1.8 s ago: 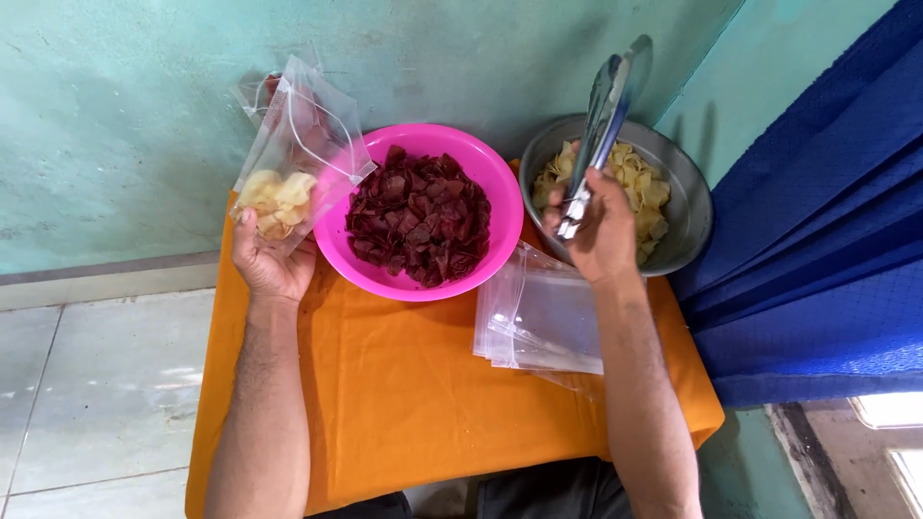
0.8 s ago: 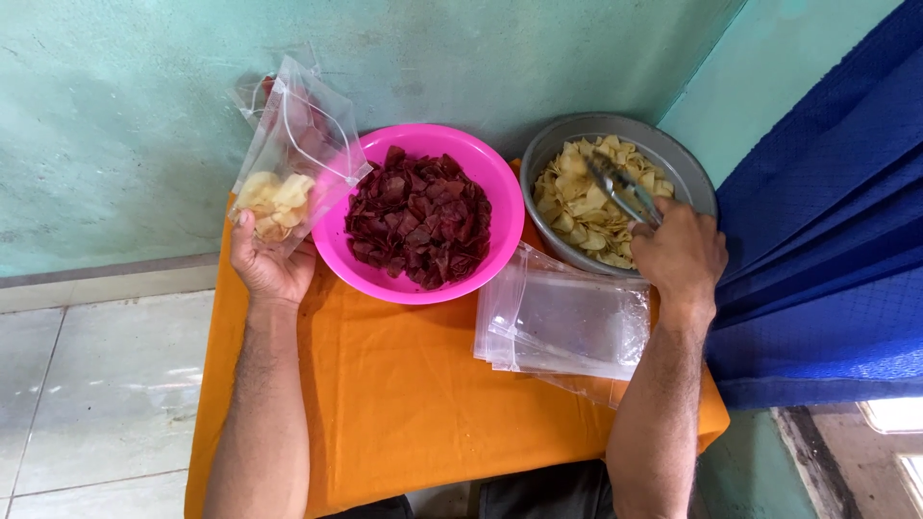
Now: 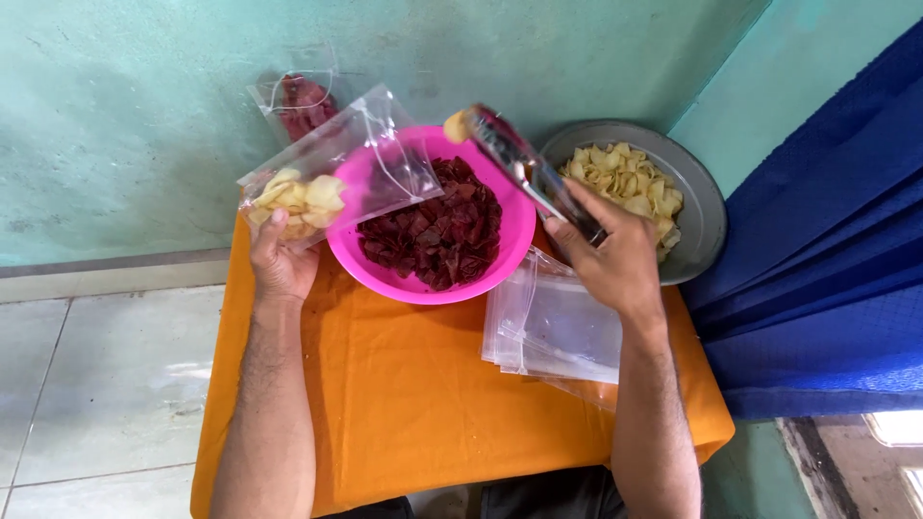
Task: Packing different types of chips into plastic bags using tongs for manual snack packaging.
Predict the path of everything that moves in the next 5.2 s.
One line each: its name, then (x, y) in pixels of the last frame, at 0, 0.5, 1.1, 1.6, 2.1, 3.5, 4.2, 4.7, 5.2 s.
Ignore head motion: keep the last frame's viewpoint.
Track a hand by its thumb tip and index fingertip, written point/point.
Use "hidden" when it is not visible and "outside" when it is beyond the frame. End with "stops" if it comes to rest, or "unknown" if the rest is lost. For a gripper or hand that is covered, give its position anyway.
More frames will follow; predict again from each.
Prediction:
clear plastic bag of yellow chips: (339, 176) (335, 183) (334, 186) (339, 191) (338, 195) (307, 163) (313, 168) stops
metal tongs: (534, 173) (445, 191) (384, 193) (379, 207) (375, 208) (534, 152) (612, 206) (649, 234) (640, 201)
left hand: (279, 207)/(273, 177) (282, 212)/(266, 175) (274, 209)/(254, 171) (274, 211)/(255, 166) (270, 213)/(261, 164) (224, 199)/(263, 187) (230, 208)/(262, 186) (233, 216)/(268, 186) (237, 217)/(271, 187)
right hand: (549, 225)/(562, 184) (490, 230)/(483, 184) (445, 215)/(424, 174) (433, 226)/(418, 193) (430, 223)/(418, 193) (520, 219)/(541, 176) (634, 237)/(646, 204) (682, 268)/(686, 223) (661, 227)/(672, 215)

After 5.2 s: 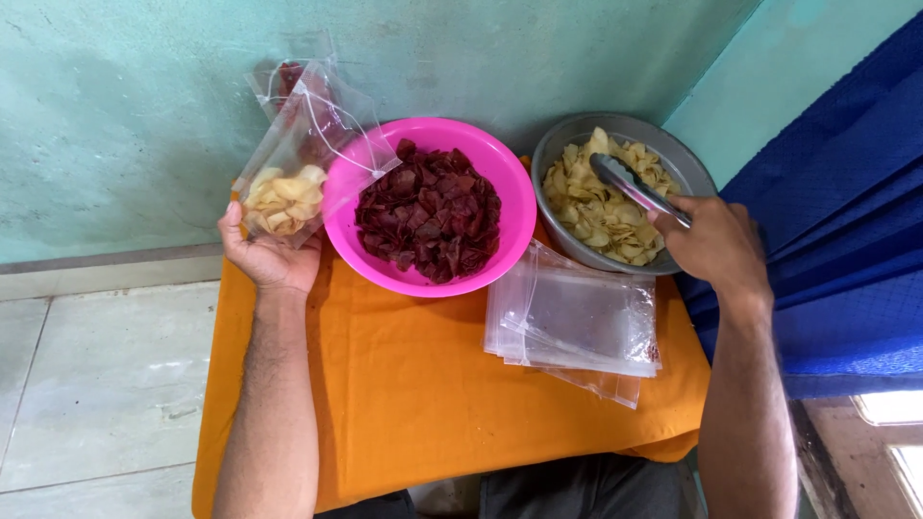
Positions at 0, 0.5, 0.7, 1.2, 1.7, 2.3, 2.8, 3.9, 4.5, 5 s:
clear plastic bag of yellow chips: (309, 160) (310, 160) (309, 161) (310, 161) (322, 164) (340, 197) (348, 204) (332, 178) (293, 141) (280, 139)
metal tongs: (639, 192) (642, 188) (634, 200) (624, 202) (602, 199) (460, 219) (393, 215) (467, 190) (479, 178) (481, 177)
left hand: (233, 207)/(267, 178) (234, 208)/(269, 180) (232, 209)/(268, 179) (230, 202)/(259, 181) (229, 194)/(257, 175) (239, 202)/(265, 161) (244, 203)/(274, 159) (228, 192)/(260, 168) (222, 193)/(256, 158) (277, 202)/(278, 174)
right hand: (660, 217)/(670, 205) (661, 224)/(693, 192) (652, 234)/(672, 194) (645, 236)/(657, 207) (613, 233)/(632, 208) (489, 246)/(491, 206) (436, 249)/(432, 204) (491, 229)/(509, 186) (497, 222)/(522, 186) (500, 221)/(523, 185)

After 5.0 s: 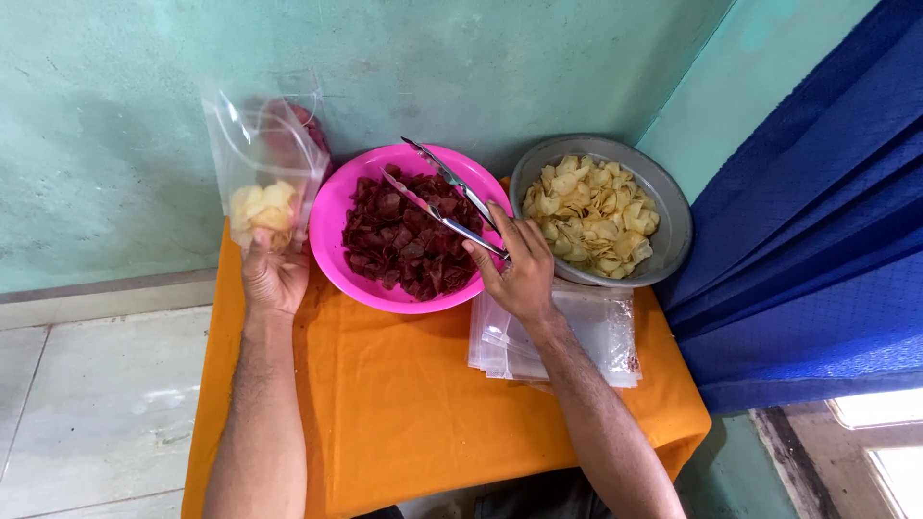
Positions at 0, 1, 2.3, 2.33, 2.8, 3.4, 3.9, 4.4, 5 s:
clear plastic bag of yellow chips: (263, 170) (271, 212) (282, 184) (279, 182) (278, 186) (277, 187) (284, 188) (295, 192) (318, 222)
metal tongs: (450, 200) (447, 197) (463, 194) (464, 188) (594, 183) (586, 212) (611, 224) (568, 200) (410, 238)
left hand: (260, 229)/(262, 202) (232, 225)/(256, 211) (226, 217)/(253, 205) (221, 218)/(251, 204) (208, 221)/(248, 206) (201, 221)/(243, 206) (206, 222)/(247, 207) (217, 218)/(252, 210) (228, 224)/(244, 196)
right hand: (470, 241)/(489, 207) (469, 241)/(486, 207) (475, 232)/(497, 201) (480, 230)/(504, 199) (588, 218)/(617, 205) (593, 244)/(613, 222) (617, 250)/(631, 240) (596, 235)/(605, 219) (446, 265)/(448, 238)

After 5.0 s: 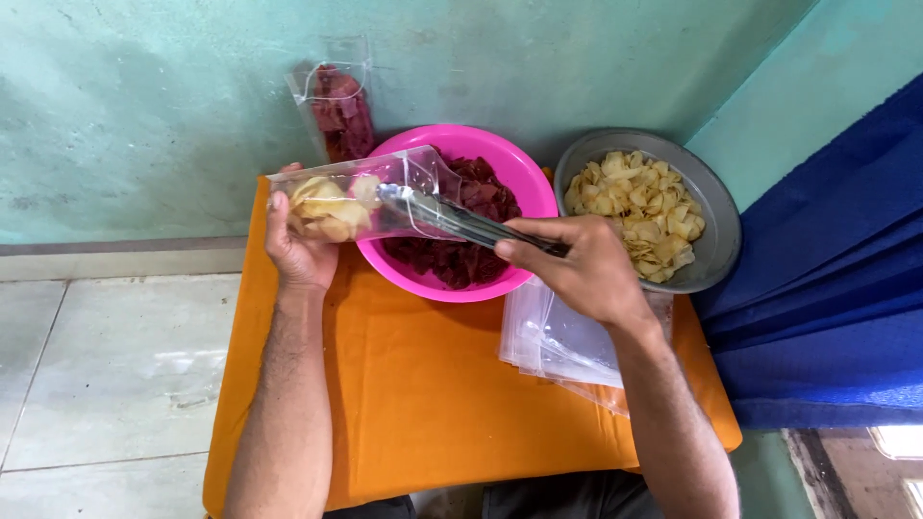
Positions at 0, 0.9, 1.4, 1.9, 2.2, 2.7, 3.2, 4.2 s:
clear plastic bag of yellow chips: (363, 199) (369, 204) (361, 202) (333, 155) (326, 150) (317, 154) (316, 147) (324, 153)
metal tongs: (469, 223) (422, 219) (452, 219) (498, 177) (484, 185) (487, 189) (489, 189) (521, 160)
left hand: (275, 193)/(290, 166) (279, 197)/(298, 164) (270, 194)/(288, 166) (252, 189)/(284, 176) (255, 192)/(282, 176) (266, 201)/(285, 177) (269, 198)/(289, 168) (277, 200)/(292, 185)
right hand: (505, 255)/(508, 227) (460, 248)/(461, 217) (495, 253)/(497, 212) (511, 217)/(527, 194) (504, 223)/(524, 198) (506, 225)/(527, 199) (509, 227)/(529, 197) (532, 213)/(559, 174)

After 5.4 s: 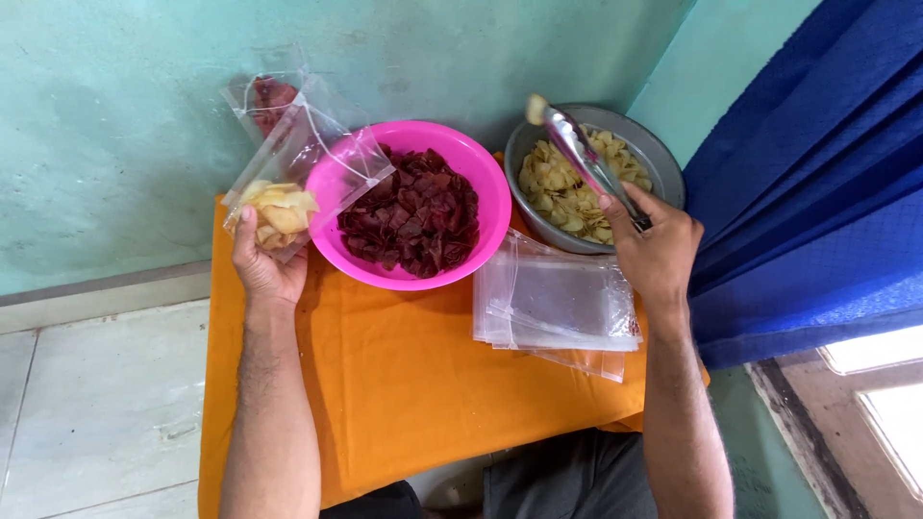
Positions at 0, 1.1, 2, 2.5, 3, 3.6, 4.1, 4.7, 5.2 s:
clear plastic bag of yellow chips: (303, 176) (330, 209) (315, 182) (266, 156) (266, 160) (266, 163) (272, 166) stops
metal tongs: (591, 166) (382, 208) (453, 168) (444, 179) (448, 176) (445, 178) (446, 180) (576, 143) (563, 193)
left hand: (245, 208)/(261, 201) (258, 216)/(267, 171) (240, 210)/(255, 187) (223, 210)/(249, 189) (220, 210)/(243, 188) (212, 210)/(237, 191) (211, 198)/(243, 186) (209, 199)/(242, 187) (206, 205)/(242, 187)
right hand: (602, 197)/(619, 183) (424, 233)/(423, 198) (494, 216)/(496, 168) (472, 226)/(483, 186) (475, 223)/(483, 185) (473, 224)/(481, 187) (472, 225)/(481, 189) (579, 180)/(605, 160) (579, 216)/(594, 193)

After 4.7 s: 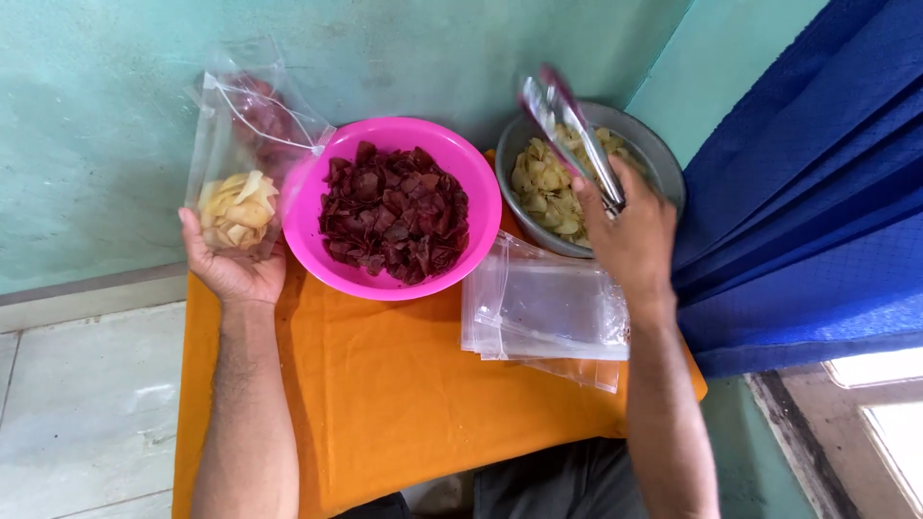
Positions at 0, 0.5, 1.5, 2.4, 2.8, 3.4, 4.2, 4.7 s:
clear plastic bag of yellow chips: (251, 169) (254, 169) (255, 169) (256, 168) (255, 168) (283, 185) (306, 212) (307, 214)
metal tongs: (573, 141) (560, 193) (601, 186) (615, 165) (629, 184) (579, 167) (363, 223) (360, 231)
left hand: (179, 202)/(219, 188) (176, 209)/(219, 188) (175, 209)/(222, 187) (173, 211)/(222, 182) (175, 215)/(225, 183) (206, 213)/(235, 198) (208, 224)/(231, 187) (213, 226)/(229, 184)
right hand: (575, 182)/(603, 160) (576, 218)/(592, 193) (620, 211)/(638, 189) (631, 192)/(653, 169) (649, 211)/(675, 185) (608, 203)/(621, 176) (413, 245)/(416, 220) (404, 252)/(406, 226)

